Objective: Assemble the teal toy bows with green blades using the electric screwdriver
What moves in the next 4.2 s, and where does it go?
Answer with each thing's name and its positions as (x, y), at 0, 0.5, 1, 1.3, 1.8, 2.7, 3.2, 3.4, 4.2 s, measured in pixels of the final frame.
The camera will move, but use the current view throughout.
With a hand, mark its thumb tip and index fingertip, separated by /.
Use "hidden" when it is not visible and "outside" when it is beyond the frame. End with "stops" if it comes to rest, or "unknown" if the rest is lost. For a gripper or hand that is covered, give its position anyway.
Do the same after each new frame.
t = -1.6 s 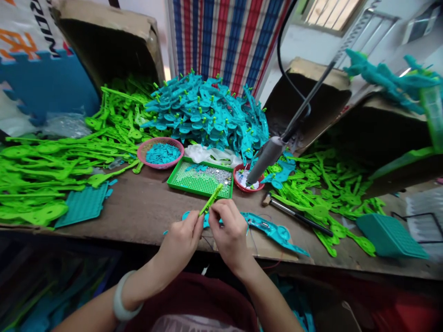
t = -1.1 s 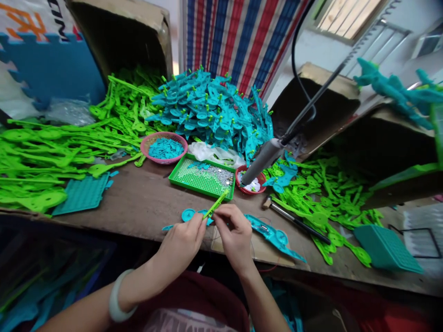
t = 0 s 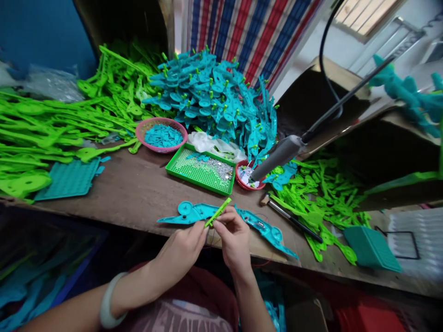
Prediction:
green bow limb half with hollow inner side: (218, 213) (194, 206) (173, 185) (172, 186) (170, 181) (168, 184) (170, 187) (170, 187) (174, 194)
left hand: (205, 228)/(208, 233) (193, 213)/(184, 222) (183, 190)/(177, 197) (183, 190)/(176, 199) (175, 199)/(181, 194) (180, 201)/(177, 201) (181, 201)/(182, 206) (181, 201)/(183, 206) (204, 220)/(201, 211)
right hand: (214, 221)/(217, 221) (196, 194)/(203, 185) (197, 208)/(197, 201) (199, 208)/(197, 198) (179, 209)/(177, 207) (193, 208)/(192, 211) (203, 208)/(198, 212) (204, 211)/(198, 214) (208, 206)/(202, 209)

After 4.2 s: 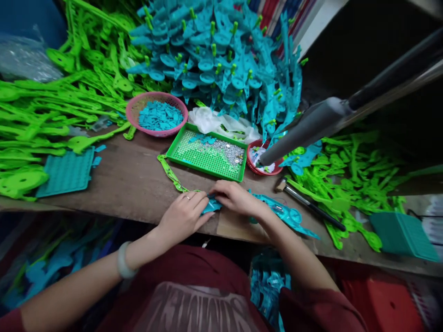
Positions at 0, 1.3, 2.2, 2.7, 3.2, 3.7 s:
left hand: (212, 212)/(208, 201) (196, 218)/(205, 205) (212, 213)/(212, 200) (211, 215)/(213, 206) (217, 210)/(218, 201) (220, 208)/(220, 210)
right hand: (216, 196)/(210, 199) (212, 196)/(212, 199) (218, 198)/(219, 201) (218, 198)/(218, 201) (235, 200)/(229, 202) (233, 196)/(233, 199)

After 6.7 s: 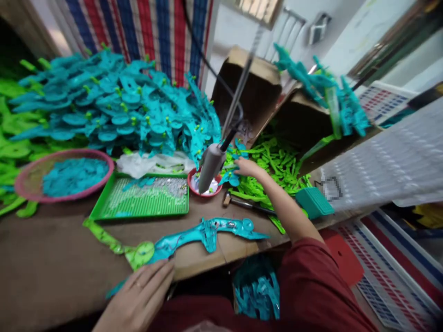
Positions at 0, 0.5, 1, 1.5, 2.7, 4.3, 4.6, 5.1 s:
clear plastic blade: hidden (169, 295) (112, 257) (107, 247) (116, 253) (110, 253) stops
green bow limb cover with smooth face: hidden hidden hidden hidden hidden outside (73, 297) (140, 221)
left hand: (159, 286)/(175, 272) (148, 326)/(160, 290) (105, 249)/(105, 255) (105, 239)/(105, 244) (102, 239)/(94, 226) outside (98, 311)/(100, 310) (102, 282)/(103, 270)

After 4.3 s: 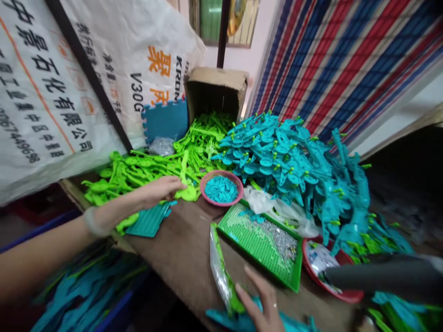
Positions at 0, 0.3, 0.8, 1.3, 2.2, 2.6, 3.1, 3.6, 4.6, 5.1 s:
green bow limb cover with smooth face: (186, 177) (200, 289) (252, 260) (229, 259) (220, 269) (218, 265) (217, 259) stops
grey electric screwdriver: (391, 279) (391, 279) (391, 279) (391, 279) (391, 279) (391, 279) (391, 279) (391, 279) (266, 198) (269, 203)
left hand: (191, 188)/(181, 192) outside/(210, 328) (213, 295)/(216, 283) (216, 317)/(222, 277) (217, 329)/(217, 280) outside/(229, 301) outside/(226, 294) outside/(227, 297) (238, 322)/(239, 295) (239, 328)/(240, 290)

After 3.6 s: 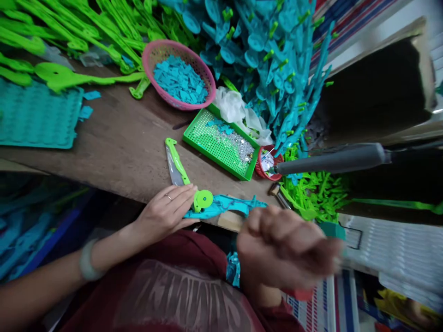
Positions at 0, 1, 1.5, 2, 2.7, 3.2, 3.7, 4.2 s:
grey electric screwdriver: (332, 160) (253, 98) (270, 96) (245, 200) (248, 100) (241, 137) (244, 112) (246, 95)
left hand: (200, 217)/(199, 197) (208, 208)/(209, 193) (210, 211)/(210, 190) (199, 204)/(210, 193) (198, 203)/(208, 190) (198, 209)/(208, 198) (198, 209)/(207, 199) (201, 213)/(208, 194)
right hand: (350, 233)/(296, 255) (212, 106)/(214, 97) (228, 104)/(231, 101) (202, 205)/(208, 197) (207, 104)/(214, 101) (207, 151)/(216, 123) unknown

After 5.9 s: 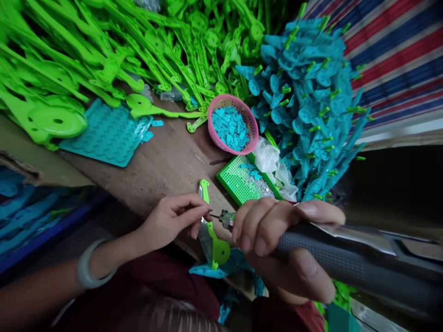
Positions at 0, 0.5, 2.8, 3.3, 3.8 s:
teal toy bow body: (248, 266) (248, 266) (248, 266) (248, 266) (242, 256)
clear plastic blade: (206, 242) (206, 242) (206, 242) (206, 242) (235, 253)
green bow limb cover with smooth face: (210, 229) (210, 229) (210, 229) (210, 229) (240, 249)
grey electric screwdriver: (353, 258) (340, 289) hidden hidden (328, 191)
left hand: (208, 209)/(211, 216) (212, 207)/(207, 229) (203, 255)/(217, 245) (198, 241)/(211, 233) (247, 287)/(270, 285)
right hand: (294, 273)/(321, 220) (275, 320)/(305, 261) unknown

